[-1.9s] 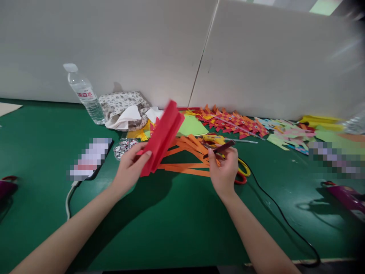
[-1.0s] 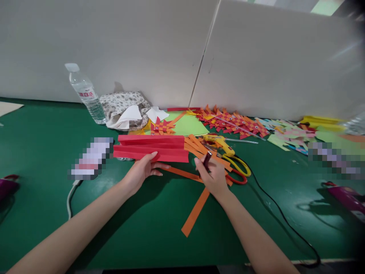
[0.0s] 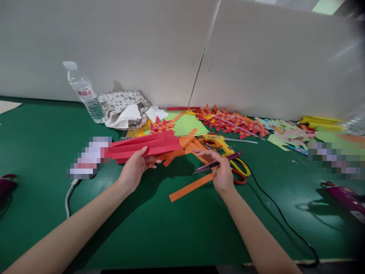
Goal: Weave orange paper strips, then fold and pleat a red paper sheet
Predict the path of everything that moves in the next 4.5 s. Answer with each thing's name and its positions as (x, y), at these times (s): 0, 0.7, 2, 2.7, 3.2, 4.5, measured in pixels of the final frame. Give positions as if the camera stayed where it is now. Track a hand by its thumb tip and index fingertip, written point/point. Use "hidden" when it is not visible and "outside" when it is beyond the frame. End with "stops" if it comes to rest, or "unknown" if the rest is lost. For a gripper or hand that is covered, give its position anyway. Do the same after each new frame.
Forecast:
red pleated paper sheet: (144, 146) (150, 150) hidden (160, 159) (179, 148) (172, 167)
slim purple craft knife: (217, 163) (215, 160) (204, 163) (215, 160) (237, 153) (232, 157)
single orange paper strip: (191, 187) (193, 162) (179, 173) (179, 173) (179, 173) hidden
left hand: (147, 147)/(156, 153) (159, 155)/(165, 163) unknown
right hand: (214, 154)/(201, 158) (209, 151)/(211, 165) (193, 161)/(200, 163) (211, 149)/(214, 161) (208, 158)/(227, 163) (223, 145)/(219, 161)

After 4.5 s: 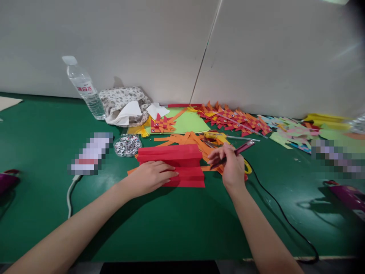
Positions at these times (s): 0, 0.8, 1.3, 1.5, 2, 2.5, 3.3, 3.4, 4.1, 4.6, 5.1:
slim purple craft knife: (233, 155) (213, 167) (210, 172) (207, 178) (213, 172) (204, 173) (198, 196) (199, 196) (219, 173) (214, 173) (200, 179)
left hand: (167, 180)/(177, 176) (169, 183)/(176, 180) (164, 183)/(176, 177) (165, 182)/(178, 177) (168, 182)/(178, 178) (162, 186)/(176, 177) (164, 199)/(176, 177) (165, 197)/(176, 177) (166, 189)/(176, 178) stops
right hand: (224, 142)/(220, 159) (208, 154)/(199, 171) (194, 171)/(197, 173) (190, 177)/(195, 179) (221, 153)/(213, 167) (225, 155)/(201, 172) (186, 195)/(182, 200) (186, 195)/(181, 201) (208, 168)/(203, 166) (200, 167)/(197, 170) (185, 178)/(185, 173)

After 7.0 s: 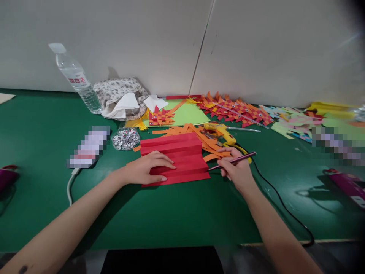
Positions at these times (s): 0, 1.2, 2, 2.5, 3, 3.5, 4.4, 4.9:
slim purple craft knife: (232, 161) (207, 168) (204, 169) (213, 167) (226, 162) (236, 162) (207, 169) (219, 167)
right hand: (218, 161)/(219, 153) (207, 169)/(204, 167) (200, 169)/(200, 170) (209, 167)/(211, 168) (219, 160)/(223, 164) (227, 158)/(231, 163) (202, 171)/(202, 171) (212, 166)/(215, 169)

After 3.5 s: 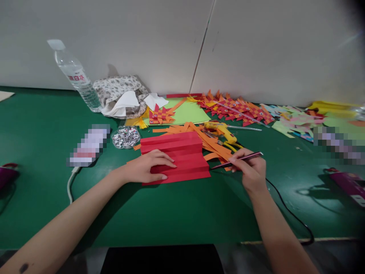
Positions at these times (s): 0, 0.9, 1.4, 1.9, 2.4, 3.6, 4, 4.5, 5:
slim purple craft knife: (237, 161) (208, 168) (220, 165) (227, 163) (230, 162) (243, 158) (203, 168) (204, 167) (218, 163)
right hand: (228, 157)/(232, 162) (203, 170)/(203, 170) (213, 165)/(216, 168) (220, 161)/(223, 165) (224, 159)/(226, 163) (237, 153)/(239, 156) (199, 168)/(201, 168) (200, 166)/(203, 166) (213, 161)/(216, 164)

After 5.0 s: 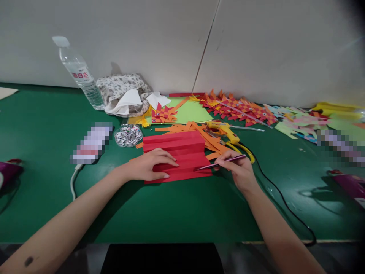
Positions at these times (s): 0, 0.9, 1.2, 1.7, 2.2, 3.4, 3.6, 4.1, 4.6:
slim purple craft knife: (222, 162) (238, 161) (244, 160) (210, 166) (211, 166) (210, 167) (212, 166) (225, 164) (219, 165)
right hand: (217, 160)/(220, 164) (232, 158)/(235, 161) (237, 157)/(239, 160) (208, 166)/(208, 167) (208, 164)/(210, 166) (207, 167)/(207, 168) (209, 165)/(210, 167) (219, 161)/(221, 166) (217, 162)/(218, 165)

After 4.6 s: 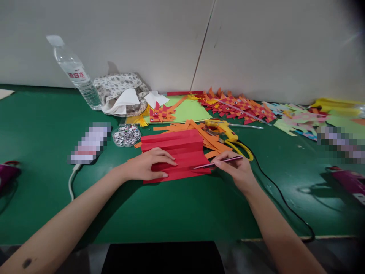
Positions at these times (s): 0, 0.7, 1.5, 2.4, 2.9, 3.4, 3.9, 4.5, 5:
slim purple craft knife: (217, 163) (223, 161) (206, 166) (216, 163) (199, 167) (215, 163) (235, 158) stops
right hand: (215, 161)/(216, 164) (219, 159)/(220, 163) (203, 165)/(203, 167) (210, 160)/(213, 165) (195, 168)/(195, 170) (212, 161)/(214, 165) (231, 154)/(233, 159) (228, 156)/(230, 160) (228, 157)/(230, 162)

